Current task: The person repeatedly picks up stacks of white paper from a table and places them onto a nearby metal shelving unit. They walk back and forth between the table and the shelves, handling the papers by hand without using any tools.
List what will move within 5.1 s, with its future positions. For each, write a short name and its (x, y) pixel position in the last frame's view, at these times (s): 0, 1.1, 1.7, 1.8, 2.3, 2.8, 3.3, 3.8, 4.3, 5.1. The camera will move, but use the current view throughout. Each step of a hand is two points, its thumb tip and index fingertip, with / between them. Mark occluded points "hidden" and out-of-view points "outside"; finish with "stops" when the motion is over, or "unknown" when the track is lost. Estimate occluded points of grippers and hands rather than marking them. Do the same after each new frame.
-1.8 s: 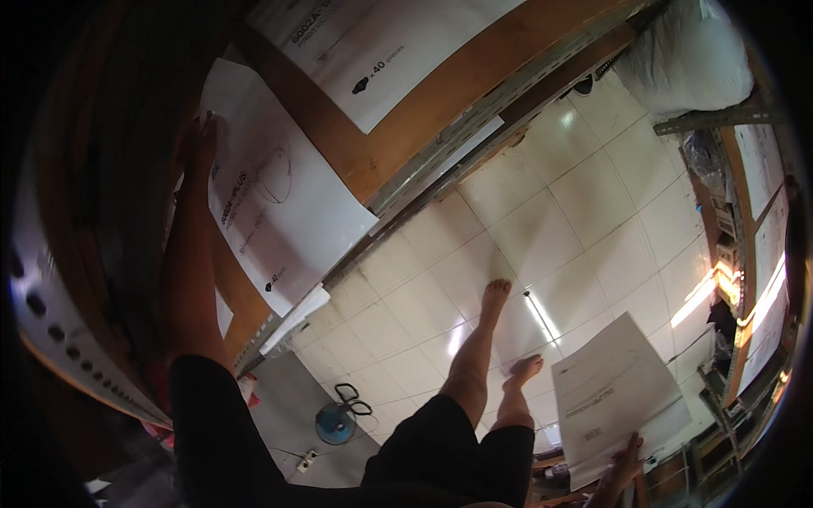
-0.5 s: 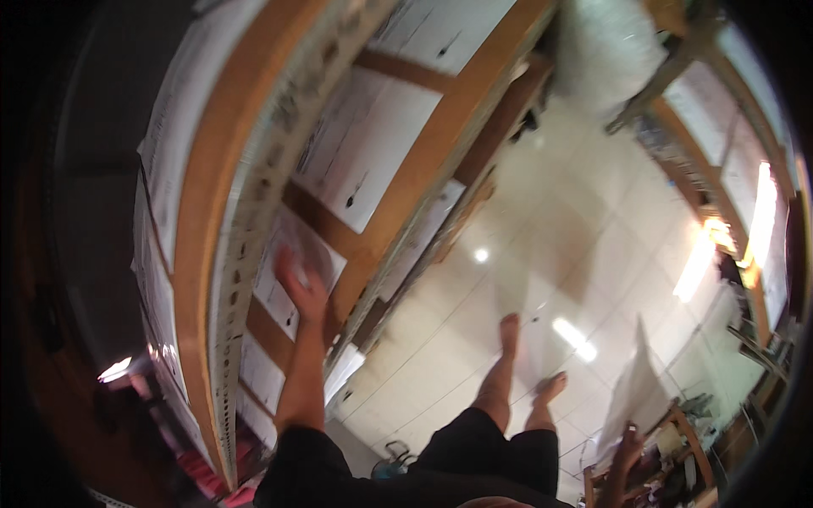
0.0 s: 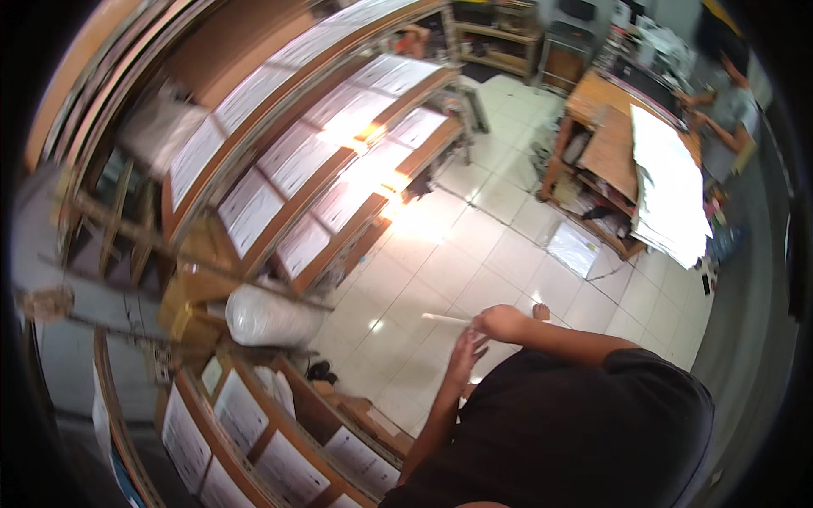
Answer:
white printed mask bag: (451, 324) (531, 182) (531, 133) (530, 129) (531, 125) (550, 121) (547, 146) (523, 171) (467, 240) (372, 388)
white printed mask bag: hidden hidden hidden hidden (657, 80) (657, 80) (657, 80) (657, 80) (634, 127) (481, 219)
left hand: (470, 336)/(475, 327) (524, 184)/(517, 183) (531, 140)/(530, 139) (532, 134)/(530, 134) (532, 130)/(530, 130) (547, 119)/(545, 120) (526, 163)/(522, 163) (507, 178)/(503, 181) (459, 252)/(453, 255) (379, 419)/(375, 419)
right hand: (480, 331)/(483, 327) (615, 210)/(613, 209) (609, 212)/(618, 194) (609, 211)/(617, 194) (608, 213)/(615, 196) (647, 164)/(644, 167) (664, 154)/(664, 155) (645, 148)/(649, 136) (640, 148)/(641, 147) (455, 201)/(456, 208)

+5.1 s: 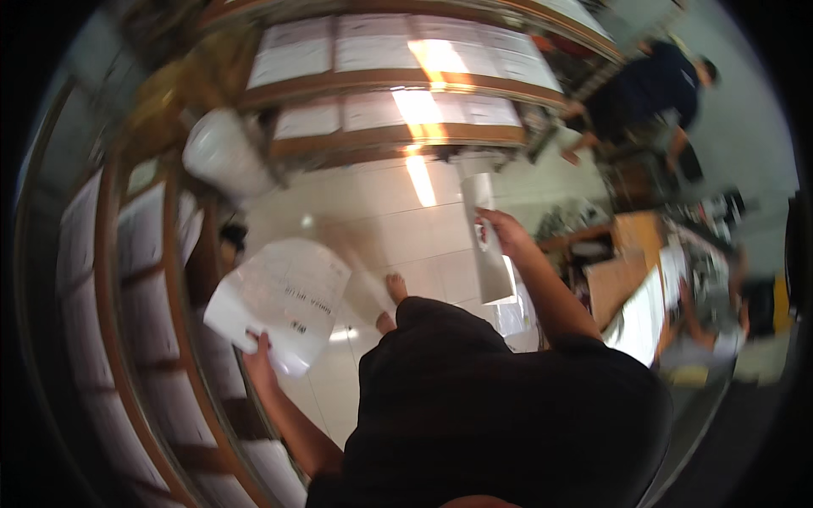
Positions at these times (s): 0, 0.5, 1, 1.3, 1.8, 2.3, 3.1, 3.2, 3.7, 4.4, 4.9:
white printed mask bag: (280, 302) (229, 313) (178, 319) (191, 334) (162, 367) (154, 364) (153, 309) (153, 309) hidden hidden hidden
white printed mask bag: (486, 239) (408, 206) (389, 157) (390, 167) (357, 202) (350, 226) (369, 239) (382, 240) (489, 275) (556, 233) (587, 226)
left hand: (265, 335)/(262, 330) (227, 326)/(221, 329) (157, 331)/(148, 335) (147, 338)/(140, 342) (126, 353)/(122, 365) (116, 345)/(114, 358) (277, 257)/(269, 251) (334, 258)/(334, 252) (502, 306)/(498, 310) (554, 245)/(551, 246) (586, 227)/(582, 227)
right hand: (484, 209)/(478, 213) (427, 167)/(426, 173) (387, 130)/(387, 133) (356, 140)/(361, 145) (318, 177)/(321, 183) (318, 186)/(321, 191) (401, 241)/(404, 249) (416, 254)/(420, 260) (486, 316)/(496, 306) (491, 399)/(485, 407) (511, 374)/(504, 378)

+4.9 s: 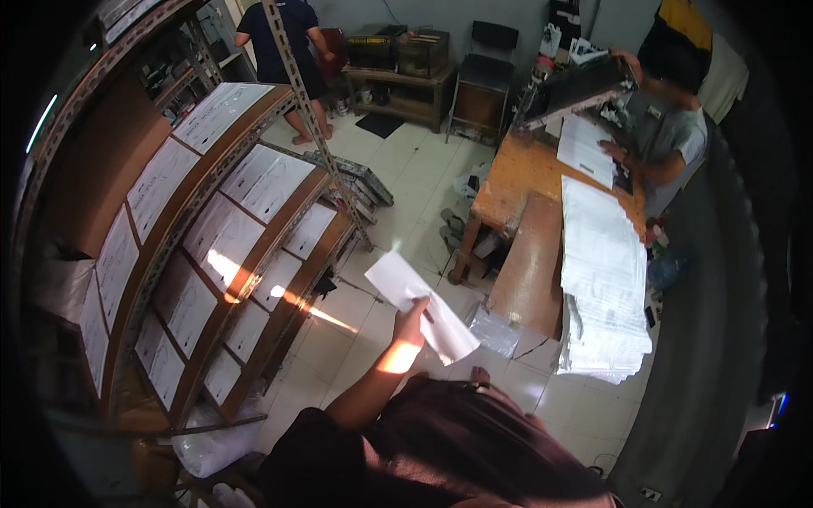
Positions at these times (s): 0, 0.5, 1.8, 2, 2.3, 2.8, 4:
white printed mask bag: (422, 306) (451, 292) (474, 341) (454, 341) (437, 344) (438, 353) (451, 336)
left hand: (426, 300)/(425, 300) (455, 284)/(452, 285) (474, 332)/(467, 334) (448, 337)/(445, 341) (428, 341)/(429, 344) (428, 345)/(430, 348) (441, 329)/(439, 336)
right hand: (519, 419)/(520, 421) (549, 403)/(548, 407) (628, 321)/(626, 319) (609, 321)/(607, 318) (608, 309)/(606, 306) (599, 317)/(596, 313) (612, 301)/(610, 297)

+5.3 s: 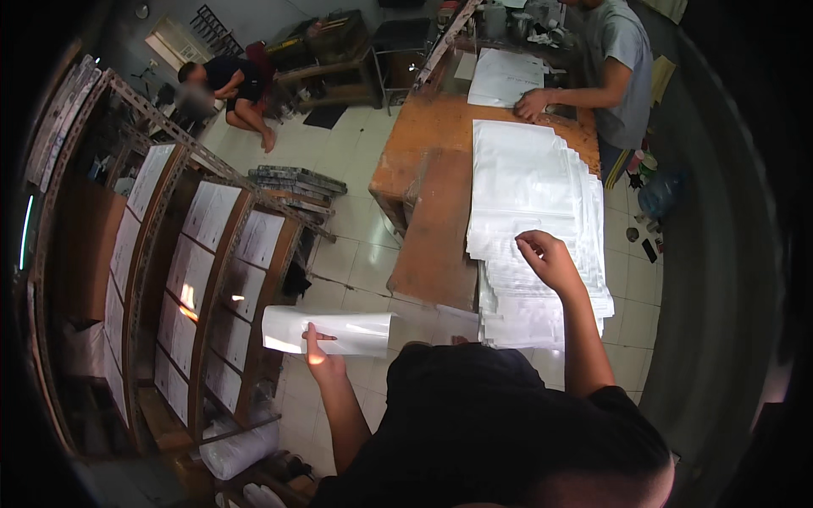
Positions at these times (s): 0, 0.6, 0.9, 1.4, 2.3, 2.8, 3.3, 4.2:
white printed mask bag: (327, 331) (321, 356) (310, 371) (284, 435) (264, 499) outside outside outside
white printed mask bag: (506, 79) (506, 79) (451, 169) (400, 220) (253, 378) (231, 402) (251, 425) (255, 432)
left hand: (309, 327)/(314, 336) (305, 354)/(308, 361) (292, 370)/(297, 375) (286, 446)/(288, 446) outside outside outside outside
right hand: (521, 244)/(521, 241) (485, 240)/(485, 225) (508, 217)/(507, 207) (458, 204)/(468, 191) (282, 319)/(287, 319) (254, 352)/(259, 350) (244, 404)/(250, 398) (251, 410)/(255, 409)

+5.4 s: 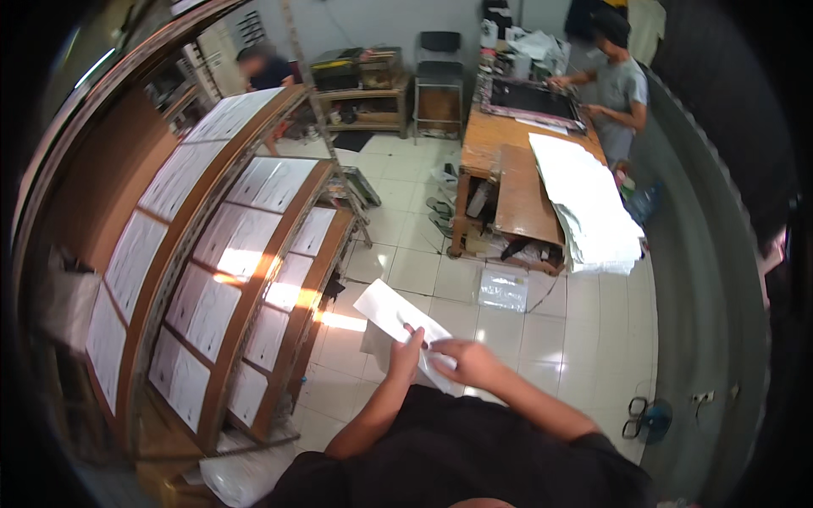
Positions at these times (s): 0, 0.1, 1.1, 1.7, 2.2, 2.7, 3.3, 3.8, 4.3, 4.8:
white printed mask bag: (404, 328) (411, 302) (399, 208) (408, 173) (428, 167) (430, 163) (426, 176) (416, 174) (414, 171) (398, 175)
left hand: (422, 330)/(419, 335) (418, 301)/(416, 304) (399, 206)/(397, 205) (407, 172)/(400, 171) (422, 161)/(419, 160) (418, 161)/(414, 161) (417, 167)/(413, 169) (411, 167)/(413, 167) (404, 163)/(404, 169) (383, 165)/(381, 169)
right hand: (438, 367)/(432, 348) (450, 315)/(448, 297) (508, 240)/(508, 243) (530, 229)/(530, 249) (528, 230)/(525, 250) (528, 231)/(525, 251) (529, 232)/(528, 252) (527, 233)/(525, 252) (534, 210)/(533, 223) (549, 175)/(552, 178)

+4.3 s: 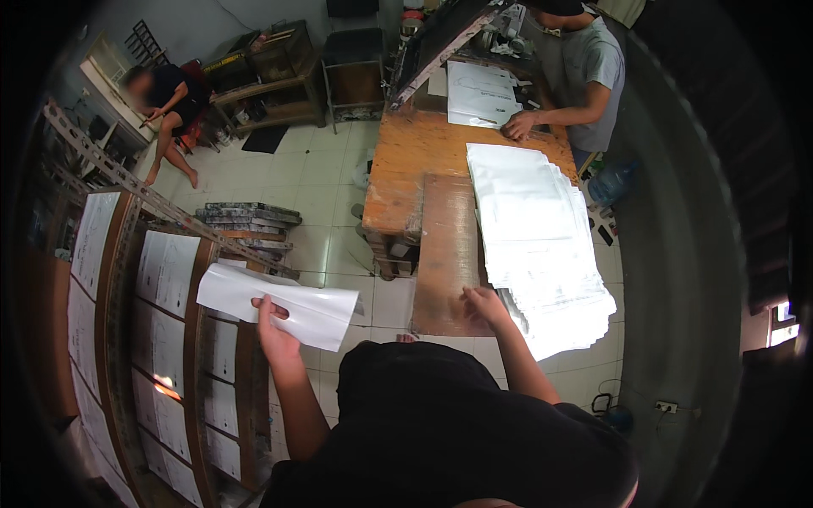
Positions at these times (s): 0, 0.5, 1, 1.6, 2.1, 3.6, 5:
white printed mask bag: (280, 306) (263, 315) (234, 333) (161, 333) (118, 265) (128, 245) (92, 237)
white printed mask bag: (483, 95) (483, 95) (471, 181) (430, 190) (351, 218) (276, 199) (321, 279)
left hand: (264, 299)/(266, 307) (240, 311)/(239, 313) (212, 335)/(208, 336) (132, 339)/(129, 344) (75, 253)/(72, 254) (78, 226)/(75, 220) (322, 286)/(330, 290)
right hand: (466, 288)/(465, 300) (490, 236)/(494, 236) (489, 239)/(493, 234) (441, 228)/(449, 222) (348, 200)/(358, 201) (291, 181)/(307, 183) (339, 302)/(334, 291)

